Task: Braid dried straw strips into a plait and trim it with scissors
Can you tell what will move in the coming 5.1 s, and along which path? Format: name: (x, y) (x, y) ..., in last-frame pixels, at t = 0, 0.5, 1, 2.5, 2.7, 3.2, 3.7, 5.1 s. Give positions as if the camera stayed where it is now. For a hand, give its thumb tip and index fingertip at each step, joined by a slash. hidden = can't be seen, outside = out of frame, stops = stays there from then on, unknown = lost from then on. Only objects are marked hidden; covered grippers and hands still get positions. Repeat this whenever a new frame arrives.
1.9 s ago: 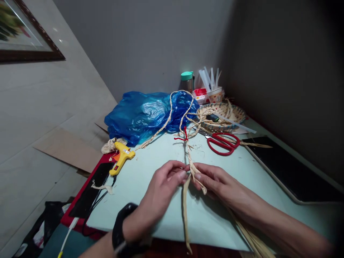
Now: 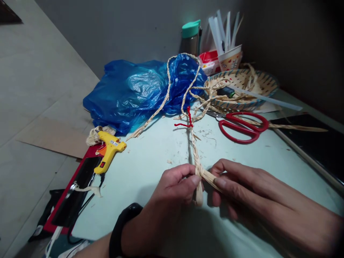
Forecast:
left hand: (206, 173)/(208, 181) (199, 167)/(200, 173) (198, 169)/(210, 180) (205, 171)/(203, 179) (208, 172)/(203, 176) (208, 168)/(197, 175) (201, 166)/(197, 177) (187, 187)/(193, 201)
right hand: (211, 178)/(215, 200) (207, 186)/(220, 206) (213, 181)/(215, 199) unknown

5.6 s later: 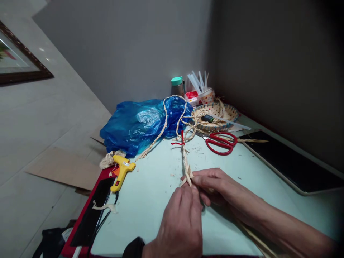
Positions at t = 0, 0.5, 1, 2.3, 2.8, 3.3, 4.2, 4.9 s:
braided straw plait: (186, 163) (190, 164) (190, 166) (187, 168) (186, 166) (189, 167) (191, 168) (192, 169)
left hand: (197, 208)/(199, 191) (198, 184)/(197, 181) (199, 184)/(196, 185) (198, 185)/(202, 186) (194, 186)/(190, 178) (193, 187)/(191, 180) (213, 222)/(212, 204) (201, 189)/(201, 193)
right hand: (190, 178)/(192, 196) (194, 182)/(200, 199) (200, 187)/(204, 200) (203, 204)/(197, 194) (189, 184)/(182, 186) (194, 183)/(196, 198) (196, 185)/(197, 197) (203, 189)/(206, 200)

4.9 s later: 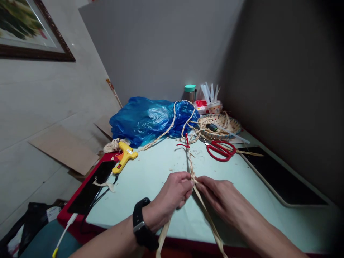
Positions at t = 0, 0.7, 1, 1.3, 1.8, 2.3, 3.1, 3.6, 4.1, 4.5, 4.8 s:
braided straw plait: (191, 165) (189, 167) (189, 167) (189, 167) (189, 167) (189, 168) (187, 167) (189, 172) (190, 171) (193, 170) (193, 170)
left hand: (197, 183)/(197, 186) (196, 183)/(197, 189) (195, 185)/(199, 186) (195, 187)/(193, 183) (190, 184)/(192, 187) (186, 182)/(187, 184) (185, 181)/(185, 189) (190, 221)/(194, 196) (191, 190)/(192, 185) (198, 187)/(197, 179) (187, 180)/(196, 171)
right hand: (199, 184)/(199, 195) (198, 204)/(189, 199) (196, 178)/(195, 190) (190, 179)/(193, 195) (192, 182)/(195, 197) (190, 182)/(200, 197) (189, 184)/(199, 197) (190, 184)/(200, 200) (191, 187)/(191, 201) (197, 185)/(201, 203) (195, 184)/(201, 203)

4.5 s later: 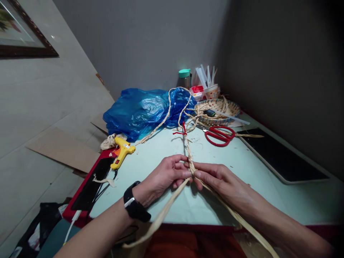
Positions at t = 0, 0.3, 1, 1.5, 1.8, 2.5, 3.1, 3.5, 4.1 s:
left hand: (196, 174)/(195, 166) (185, 169)/(194, 159) (195, 169)/(190, 162) (193, 176)/(191, 165) (193, 172)/(193, 172) (192, 175)/(193, 178) (190, 178)/(187, 171) (188, 188)/(192, 195) (193, 181)/(191, 184)
right hand: (194, 172)/(200, 189) (193, 171)/(200, 189) (194, 171)/(197, 185) (192, 174)/(191, 182) (194, 175)/(194, 178) (198, 203)/(186, 194) (186, 172)/(190, 183) (188, 172)/(189, 182) (193, 173)/(184, 176)

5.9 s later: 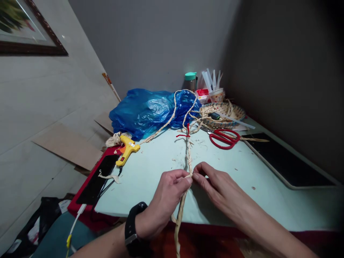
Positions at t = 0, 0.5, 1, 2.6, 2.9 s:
braided straw plait: (190, 161) (193, 161) (195, 160) (190, 156) (191, 152)
left hand: (195, 177)/(196, 186) (194, 198)/(196, 211) (203, 190)/(199, 196) (194, 173)/(198, 178) (194, 163)/(192, 173)
right hand: (194, 173)/(197, 182) (195, 177)/(198, 188) (198, 179)/(197, 185) (196, 170)/(193, 165) (201, 167)/(193, 170)

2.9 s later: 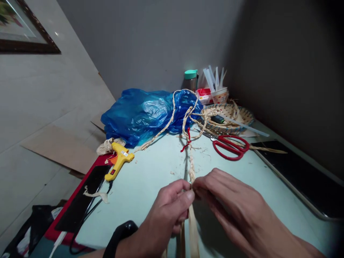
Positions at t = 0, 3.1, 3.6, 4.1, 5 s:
braided straw plait: (192, 171) (182, 162) (185, 166) (186, 167) (191, 171)
red-handled scissors: (226, 145) hidden (214, 188) (213, 192) (234, 176)
left hand: (197, 188)/(194, 199) (186, 191)/(181, 205) (190, 190)/(177, 211) (195, 192)/(186, 209) (197, 193)/(205, 190)

